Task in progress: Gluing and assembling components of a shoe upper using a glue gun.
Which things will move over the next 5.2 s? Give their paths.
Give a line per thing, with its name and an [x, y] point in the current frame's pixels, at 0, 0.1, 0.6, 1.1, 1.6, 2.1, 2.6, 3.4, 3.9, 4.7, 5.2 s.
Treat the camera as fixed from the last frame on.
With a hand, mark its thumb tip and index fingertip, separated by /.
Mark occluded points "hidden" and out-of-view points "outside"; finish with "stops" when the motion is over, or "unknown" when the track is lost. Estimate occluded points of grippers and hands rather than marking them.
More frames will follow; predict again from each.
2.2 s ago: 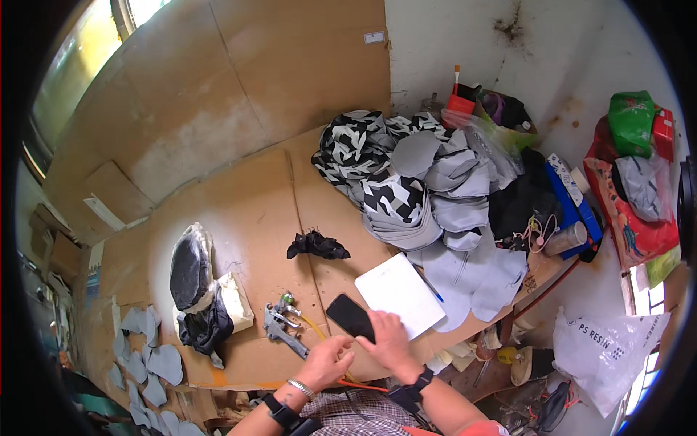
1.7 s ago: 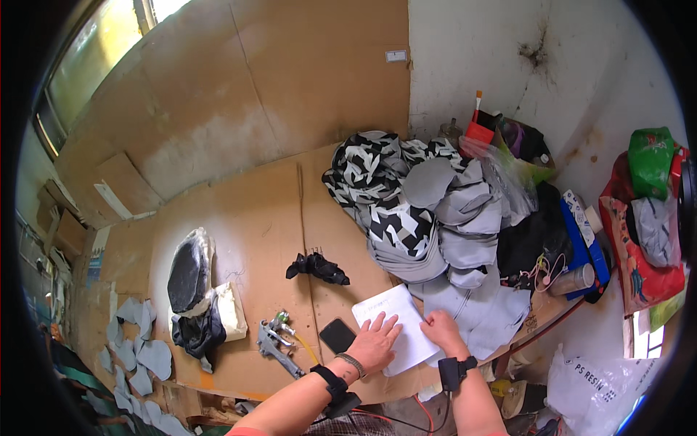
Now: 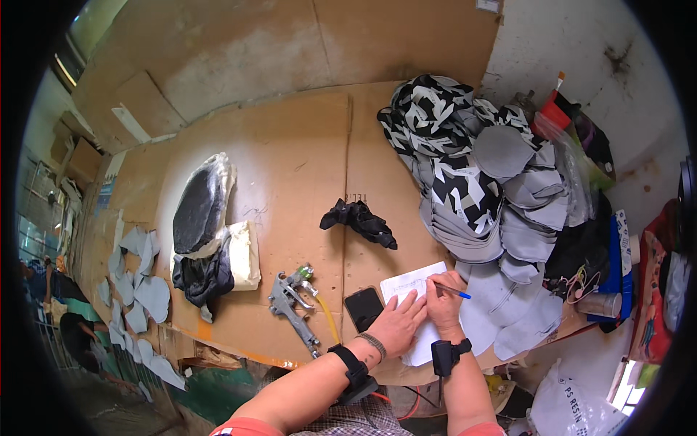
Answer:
blue pen: [452, 290] [453, 291] [455, 291] [472, 280] hidden hidden hidden hidden hidden hidden hidden
left hand: [411, 338]/[426, 304] [413, 338]/[426, 304] [414, 338]/[428, 303] [418, 332]/[427, 297] [288, 315]/[292, 313] [151, 350]/[149, 345] [159, 364]/[158, 361] [154, 368]/[155, 365] [136, 336]/[135, 334] [166, 311]/[176, 311] [161, 308]/[173, 310]
right hand: [427, 282]/[429, 283] [430, 281]/[432, 282] [432, 281]/[433, 281] [445, 277]/[445, 278] [456, 256]/[465, 257] [422, 253]/[435, 249] [242, 286]/[242, 284] unknown

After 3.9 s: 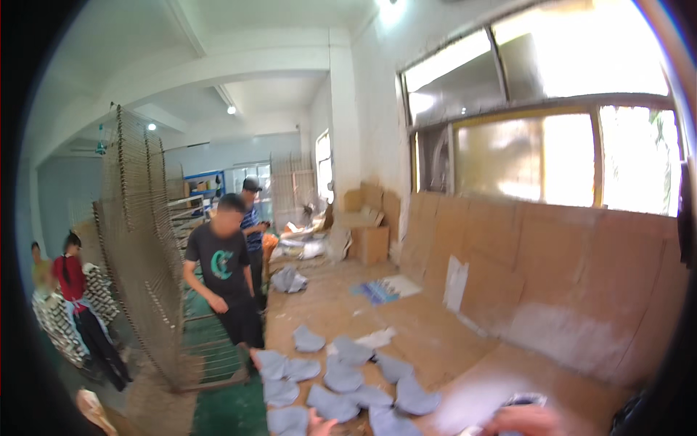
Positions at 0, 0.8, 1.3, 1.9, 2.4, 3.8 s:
left hand: [332, 421]/[321, 412] outside outside outside outside [516, 415]/[530, 414]
right hand: outside/[506, 434] outside unknown

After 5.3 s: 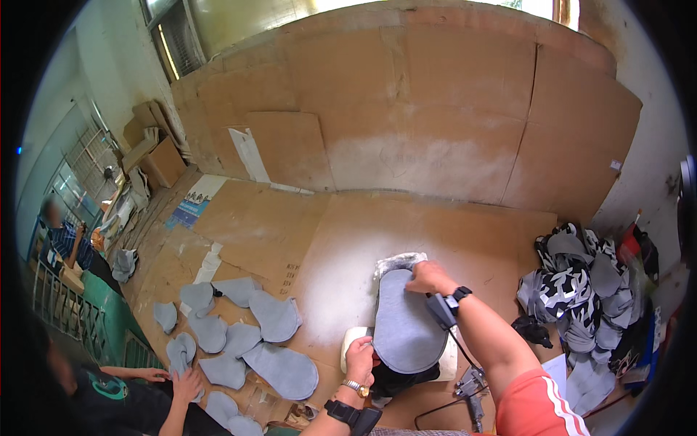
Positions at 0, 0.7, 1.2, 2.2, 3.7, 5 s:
stack of grey shoe uppers: [408, 320] [413, 306] [405, 304] stops
stack of grey shoe uppers: [553, 293] [553, 293] [543, 293] [518, 295] [463, 354] [434, 354]
left hand: [372, 346]/[371, 338] [383, 345]/[365, 329] [359, 343]/[346, 321] [346, 372]/[333, 352] [439, 379]/[432, 339] [425, 397]/[415, 383]
right hand: [413, 281]/[415, 274] [411, 259]/[419, 255] [527, 297]/[534, 297] [538, 287]/[540, 282] [505, 312]/[511, 273] [466, 301]/[467, 269]

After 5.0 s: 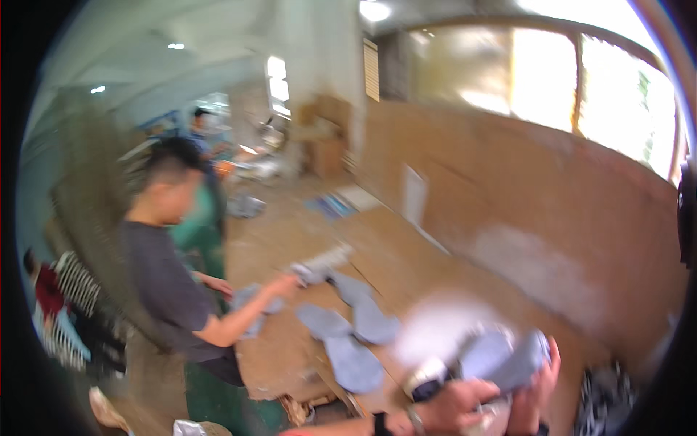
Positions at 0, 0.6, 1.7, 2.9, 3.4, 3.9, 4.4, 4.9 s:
stack of grey shoe uppers: [521, 365] [495, 355] [469, 378] [468, 380] [465, 380] [475, 368] [481, 366] [481, 366]
left hand: [489, 405]/[491, 390] [481, 337]/[497, 331] [445, 366]/[448, 366] [457, 372]/[466, 361] [461, 367]/[469, 354] [461, 378]/[465, 373] [471, 349]/[473, 355] [447, 356]/[449, 347]
right hand: [542, 352]/[550, 336] [549, 356]/[558, 335] [491, 397]/[503, 385] [492, 349]/[498, 347] [492, 352]/[492, 350] [527, 374]/[535, 370] outside outside

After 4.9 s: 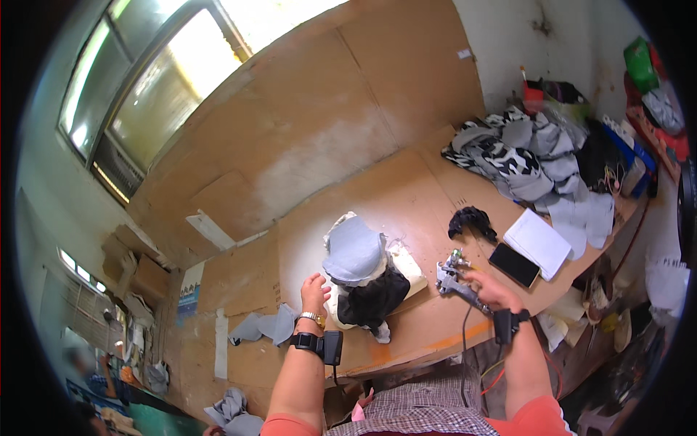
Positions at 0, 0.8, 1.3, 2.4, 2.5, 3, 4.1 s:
metal glue spray gun: [457, 281] [448, 277] hidden [450, 275] [450, 270] [477, 373] [498, 395]
bunch of grey and camouflage shoe uppers: hidden [383, 187] [456, 160] stops
left hand: [323, 278]/[320, 273] [355, 292]/[344, 278] [389, 281]/[375, 253] [355, 299]/[332, 275] [346, 306]/[325, 283] [354, 360]/[352, 347] [353, 388]/[356, 385]
right hand: [470, 288]/[459, 273] [398, 158]/[390, 152] [435, 279]/[427, 256] [459, 291]/[453, 275] [462, 286]/[457, 264] [474, 386]/[478, 348] [486, 409]/[497, 372]

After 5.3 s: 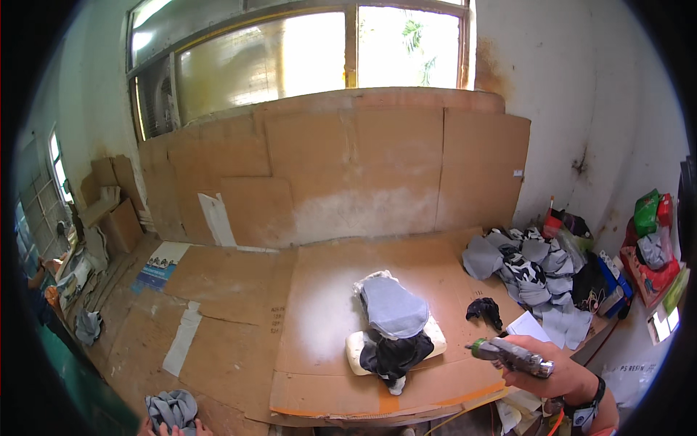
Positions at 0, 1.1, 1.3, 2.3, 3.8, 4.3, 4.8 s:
metal glue spray gun: [512, 356] [558, 315] [556, 314] [562, 301] [478, 423] [530, 413] [563, 357]
single grey shoe upper: [393, 306] [393, 306] [393, 306] [398, 306] outside [235, 435] [241, 435]
left hand: [202, 408]/[195, 404] [228, 406]/[210, 407] [237, 403]/[221, 400] [392, 347]/[388, 346] outside outside [286, 381]/[286, 378]
right hand: [505, 376]/[500, 342] [558, 341]/[547, 312] [555, 339]/[545, 312] [563, 321]/[553, 293] outside/[475, 411] [520, 431]/[529, 400] [557, 375]/[559, 344]

